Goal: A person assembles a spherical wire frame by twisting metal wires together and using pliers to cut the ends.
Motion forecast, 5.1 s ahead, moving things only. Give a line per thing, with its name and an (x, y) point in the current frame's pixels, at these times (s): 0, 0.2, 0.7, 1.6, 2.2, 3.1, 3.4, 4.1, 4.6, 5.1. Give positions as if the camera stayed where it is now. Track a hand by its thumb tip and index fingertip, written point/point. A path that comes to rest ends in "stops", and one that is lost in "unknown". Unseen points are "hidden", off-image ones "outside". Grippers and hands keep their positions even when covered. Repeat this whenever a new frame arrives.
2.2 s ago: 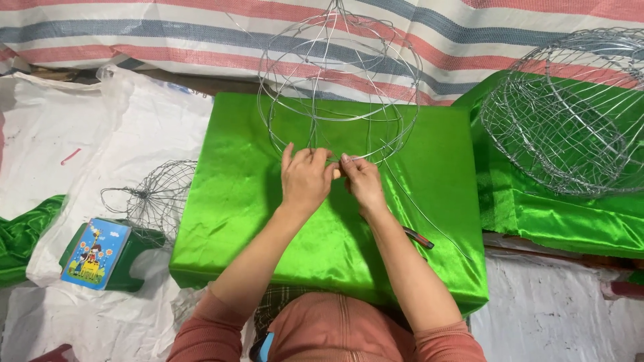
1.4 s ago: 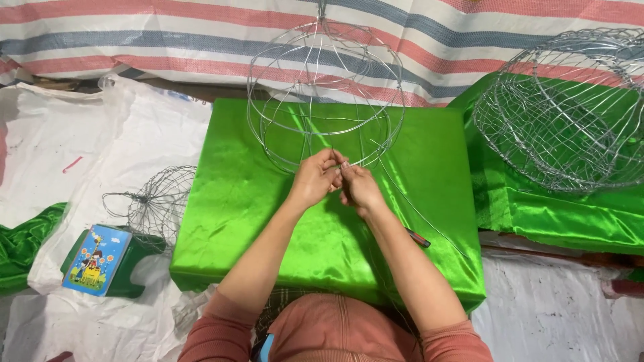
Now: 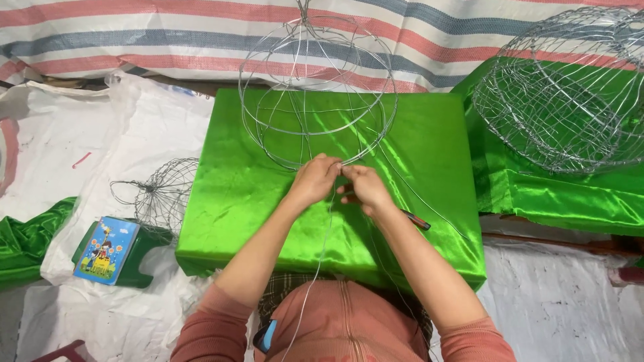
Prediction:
spherical wire frame: (318, 93) (317, 91) (317, 90) (327, 92) (333, 95) (329, 97) (330, 97) (334, 99) (337, 98) (340, 94)
long metal wire strand: (335, 191) (341, 185) (341, 188) (340, 194) (345, 194) (315, 169) (324, 172) stops
left hand: (337, 165)/(340, 162) (334, 164)/(338, 162) (340, 153)/(341, 154) (338, 171)/(344, 166) (352, 194)/(346, 170) (300, 155)/(319, 165) (312, 153)/(329, 156) (323, 156)/(333, 157) (313, 156)/(322, 177) (293, 155)/(307, 178)
right hand: (343, 168)/(339, 170) (349, 208)/(349, 194) (361, 233)/(388, 206) (340, 199)/(341, 195) (348, 189)/(344, 190) (330, 172)/(324, 168) (334, 182)/(339, 175) (334, 180)/(346, 190) (333, 193)/(345, 186) (334, 182)/(340, 179)

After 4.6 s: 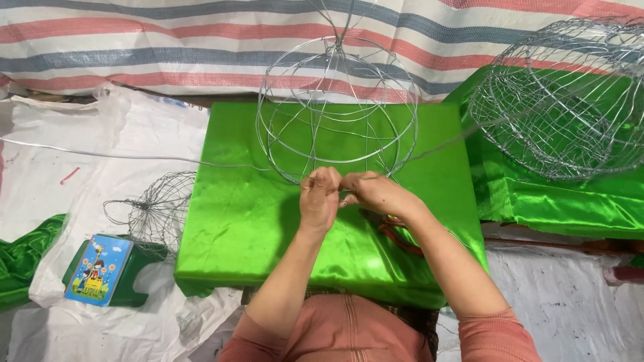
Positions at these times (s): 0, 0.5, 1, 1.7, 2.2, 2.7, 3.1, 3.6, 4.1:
spherical wire frame: (337, 113) (340, 109) (336, 109) (336, 110) (335, 110) (334, 111) (324, 119) (318, 119) (325, 123)
long metal wire strand: (332, 185) (328, 185) (327, 187) (322, 186) (320, 185) (324, 203) (319, 219) (310, 225) (314, 232)
left hand: (315, 172)/(324, 193) (295, 171)/(309, 194) (296, 168)/(312, 191) (302, 167)/(309, 192) (315, 173)/(326, 192) (298, 243)/(319, 240) (307, 261)/(325, 265) (304, 257)/(317, 267) (343, 278)/(345, 255)
right hand: (336, 208)/(347, 201) (336, 197)/(341, 193) (331, 194)/(334, 195) (345, 178)/(338, 171) (326, 125)/(314, 127) (328, 112)/(318, 110) (321, 109)/(312, 106) (317, 104)/(307, 103) (305, 143)/(320, 110)

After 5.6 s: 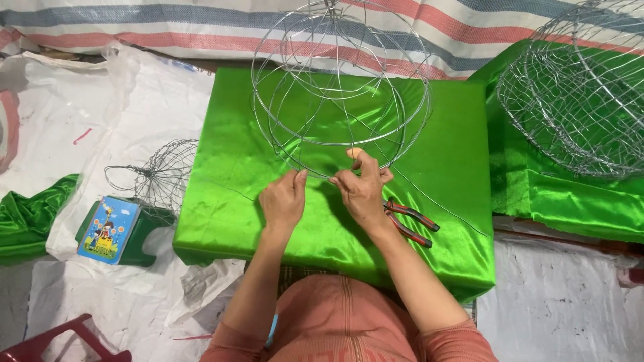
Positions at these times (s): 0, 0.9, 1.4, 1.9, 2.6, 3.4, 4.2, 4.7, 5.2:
spherical wire frame: (341, 88) (339, 89) (336, 91) (337, 80) (346, 73) (358, 59) (357, 57) (363, 52) (364, 53)
long metal wire strand: (297, 181) (294, 184) (300, 187) (320, 179) (335, 202) (350, 195) (346, 198) (339, 198) (335, 200)
left hand: (303, 173)/(300, 188) (306, 186)/(315, 185) (308, 178)/(311, 165) (325, 163)/(318, 148) (337, 160)/(332, 154) (371, 108)/(351, 130) (373, 90)/(350, 118) (352, 112)/(358, 84) (357, 147)/(349, 134)
right hand: (329, 175)/(342, 181) (295, 166)/(311, 171) (298, 157)/(307, 170) (311, 125)/(319, 146) (327, 122)/(332, 133) (361, 171)/(355, 168) (352, 163)/(346, 156) (350, 152)/(347, 138) (351, 150)/(346, 138)

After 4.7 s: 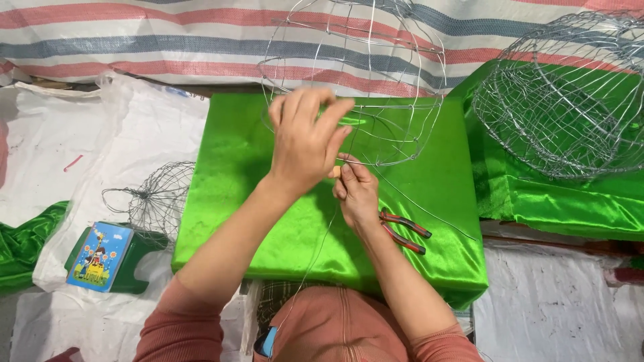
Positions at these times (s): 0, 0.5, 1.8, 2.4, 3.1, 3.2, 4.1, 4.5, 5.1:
spherical wire frame: (352, 74) (353, 75) (361, 44) (362, 44) (352, 49) (354, 46) (354, 78) (360, 87) (354, 88)
long metal wire strand: (337, 209) (333, 211) (342, 188) (349, 190) (347, 199) (346, 195) (366, 112) (392, 86) (375, 123)
left hand: (348, 127)/(351, 102) (352, 160)/(344, 149) (361, 96)/(347, 113) (363, 102)/(351, 112) (351, 111)/(343, 124) (356, 100)/(347, 111) (357, 162)/(347, 170) (363, 179)/(352, 186) (359, 178)/(346, 183)
right hand: (345, 165)/(341, 153) (345, 164)/(340, 153) (349, 122)/(342, 127) (358, 104)/(352, 119) (349, 168)/(345, 162) (345, 176)/(340, 171) (363, 103)/(359, 91) (396, 68)/(393, 52) (360, 122)/(363, 109)

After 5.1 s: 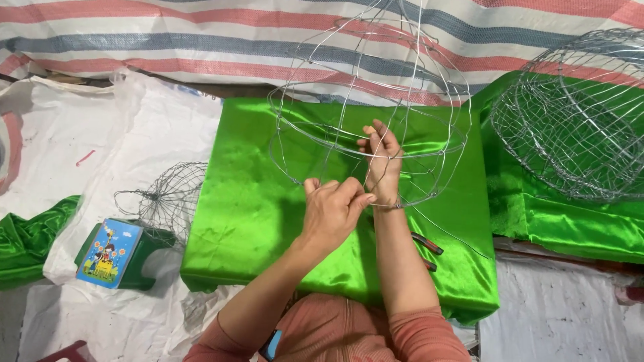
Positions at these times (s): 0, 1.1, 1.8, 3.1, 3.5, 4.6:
spherical wire frame: (370, 106) (372, 112) (355, 134) (338, 165) (334, 162) (344, 144)
long metal wire strand: (387, 136) (385, 149) (369, 216) (315, 222) stops
left hand: (372, 197)/(358, 201) (373, 203)/(365, 188) (365, 229)/(357, 214) (334, 231)/(341, 212) (326, 219)/(336, 226) (324, 212)/(328, 234)
right hand: (373, 135)/(376, 122) (348, 173)/(380, 143) (371, 240)/(375, 215) (343, 275)/(347, 265) (326, 249)/(337, 224) (325, 227)/(344, 230)

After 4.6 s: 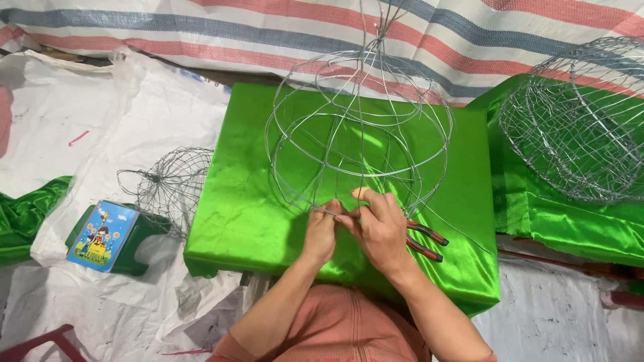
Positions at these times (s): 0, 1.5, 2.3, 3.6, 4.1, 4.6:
spherical wire frame: (360, 131) (376, 83) (364, 93) (354, 89) stops
long metal wire strand: (327, 211) (322, 221) (335, 213) (365, 234) (384, 240) (365, 234)
red and black pliers: (419, 237) (419, 237) (419, 237) (419, 237) (419, 237) (410, 227)
left hand: (334, 199)/(338, 220) (292, 266)/(303, 266) (352, 179)/(348, 186) (380, 174)/(379, 185) (385, 181)/(385, 191) (374, 180)/(374, 195)
right hand: (338, 212)/(356, 217) (365, 113)/(378, 119) (345, 142)/(362, 143) (366, 199)/(357, 195) (377, 208)/(364, 213) (401, 229)/(407, 218)

